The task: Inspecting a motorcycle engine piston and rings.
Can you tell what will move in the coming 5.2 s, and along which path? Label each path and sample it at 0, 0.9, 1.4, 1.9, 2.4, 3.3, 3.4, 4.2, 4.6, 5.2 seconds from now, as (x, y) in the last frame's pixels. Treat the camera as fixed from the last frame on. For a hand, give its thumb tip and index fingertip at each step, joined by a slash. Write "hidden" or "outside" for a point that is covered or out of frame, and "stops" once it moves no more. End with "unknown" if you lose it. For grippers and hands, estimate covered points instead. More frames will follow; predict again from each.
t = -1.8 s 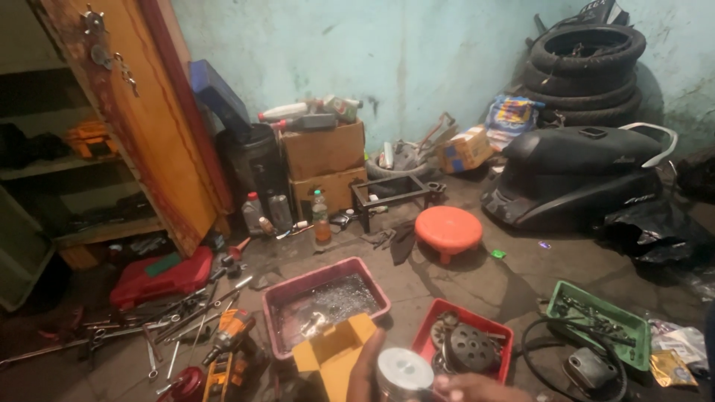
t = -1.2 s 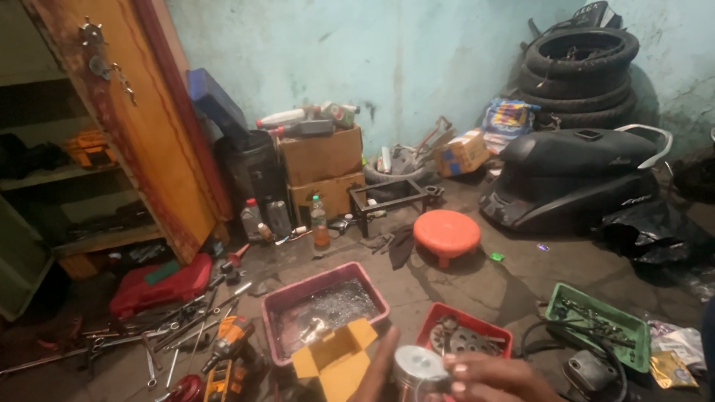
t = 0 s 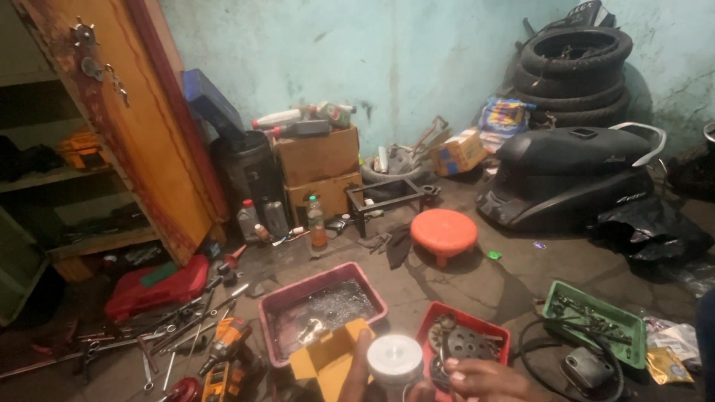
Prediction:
silver engine piston: (395, 365) hidden hidden (411, 375) (408, 382) (401, 378) (399, 378) (406, 380) (405, 376) (380, 373)
thin metal piston ring: (437, 370) (437, 383) (442, 388) hidden hidden hidden hidden hidden hidden hidden
right hand: (461, 393)/(464, 377) (470, 398)/(465, 386) (456, 396)/(469, 393) outside/(443, 384) outside/(435, 389) (429, 394)/(421, 368) (431, 398)/(419, 369) (433, 399)/(404, 367) outside/(406, 362) (396, 380)/(391, 354)

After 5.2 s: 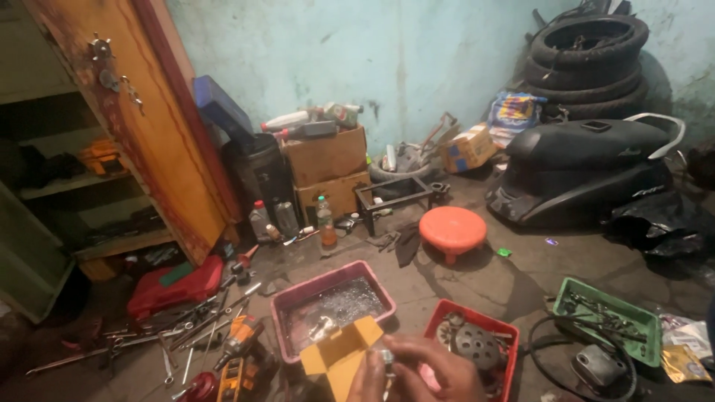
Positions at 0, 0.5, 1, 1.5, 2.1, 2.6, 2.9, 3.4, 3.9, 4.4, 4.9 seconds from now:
silver engine piston: (385, 363) (385, 349) (394, 356) (397, 360) (392, 356) (387, 359) (388, 363) (390, 364) (386, 366) (384, 371) (397, 379)
left hand: (367, 356)/(383, 340) (364, 353)/(374, 325) (386, 358)/(385, 327) (385, 350)/(400, 339) unknown
right hand: (399, 369)/(394, 344) (408, 369)/(405, 347) (415, 374)/(429, 350) (417, 372)/(403, 337) (425, 364)/(414, 337) (427, 369)/(420, 363) (435, 378)/(422, 372) (427, 374)/(429, 373) (431, 377)/(422, 375) (431, 379)/(420, 379) (435, 390)/(410, 355)

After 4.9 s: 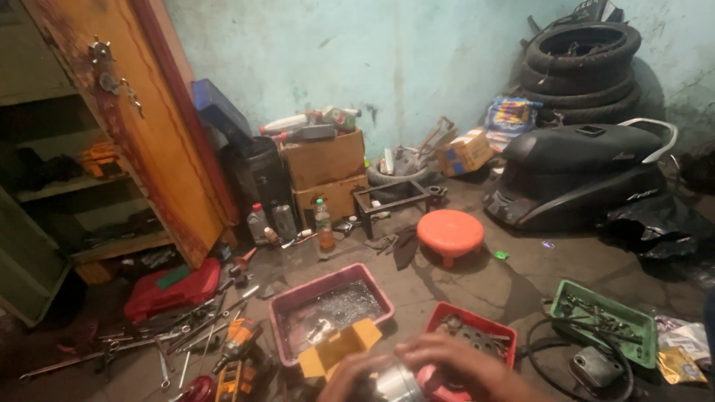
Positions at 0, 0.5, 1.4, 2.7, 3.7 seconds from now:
silver engine piston: (397, 384) (406, 391) (416, 396) (403, 383) (405, 392)
left hand: (390, 389)/(391, 362) (398, 393)/(396, 370) (405, 401)/(397, 386) (409, 386)/(392, 356) (403, 391)/(401, 368)
right hand: (434, 395)/(409, 360) outside/(422, 390) outside/(416, 378) (425, 383)/(414, 356) (420, 393)/(415, 370)

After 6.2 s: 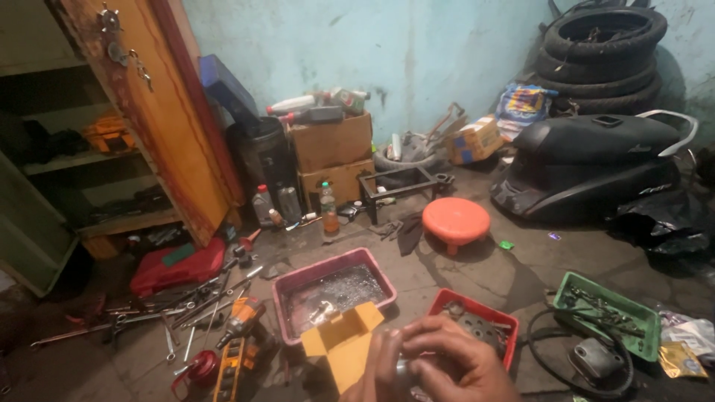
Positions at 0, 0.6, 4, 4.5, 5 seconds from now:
silver engine piston: (407, 374) (408, 366) (463, 397) (456, 399) (451, 400)
right hand: (415, 367)/(402, 353) (412, 374)/(399, 325) outside/(440, 372) outside/(450, 365) outside/(441, 377)

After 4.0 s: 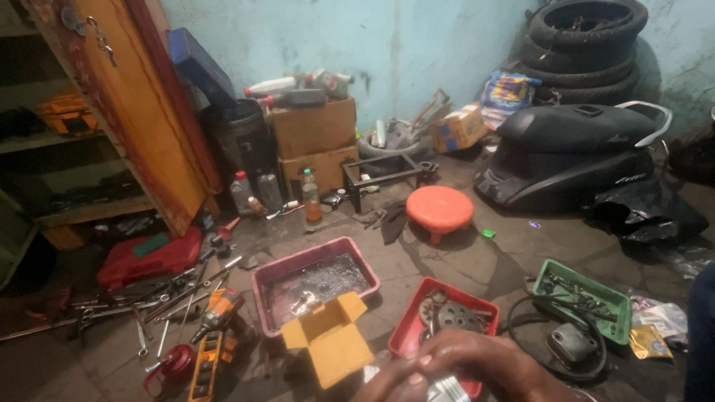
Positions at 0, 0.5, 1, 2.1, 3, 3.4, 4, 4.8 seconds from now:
silver engine piston: (445, 391) (438, 392) (432, 390) (430, 391) (432, 391) (437, 393) (438, 393) (400, 382)
right hand: outside/(422, 366) outside/(432, 358) outside/(423, 370) outside/(420, 371) outside/(422, 376) outside/(422, 375) outside/(428, 375) (421, 399)/(400, 354)

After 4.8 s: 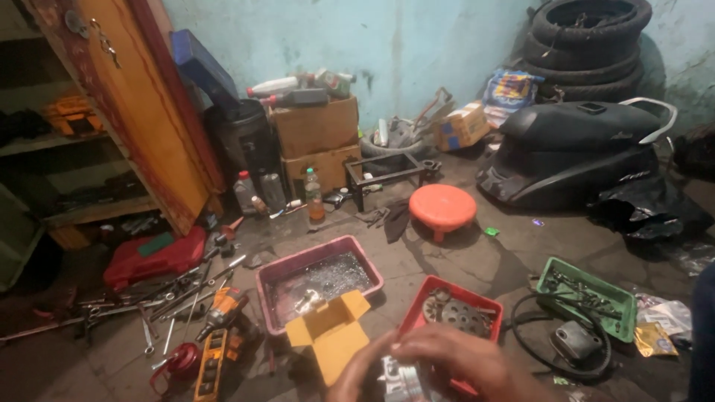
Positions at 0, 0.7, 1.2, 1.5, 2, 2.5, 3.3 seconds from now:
silver engine piston: (401, 381) (368, 331) (325, 311) (330, 307) (331, 310) (325, 310) (366, 316)
left hand: (407, 387)/(388, 336) (373, 352)/(368, 307) (338, 324)/(322, 298) (343, 325)/(327, 297) (344, 327)/(326, 298) (341, 327)/(322, 298) (363, 313)/(357, 299)
right hand: (422, 395)/(401, 352) (387, 364)/(352, 315) outside outside outside outside (438, 386)/(420, 351)

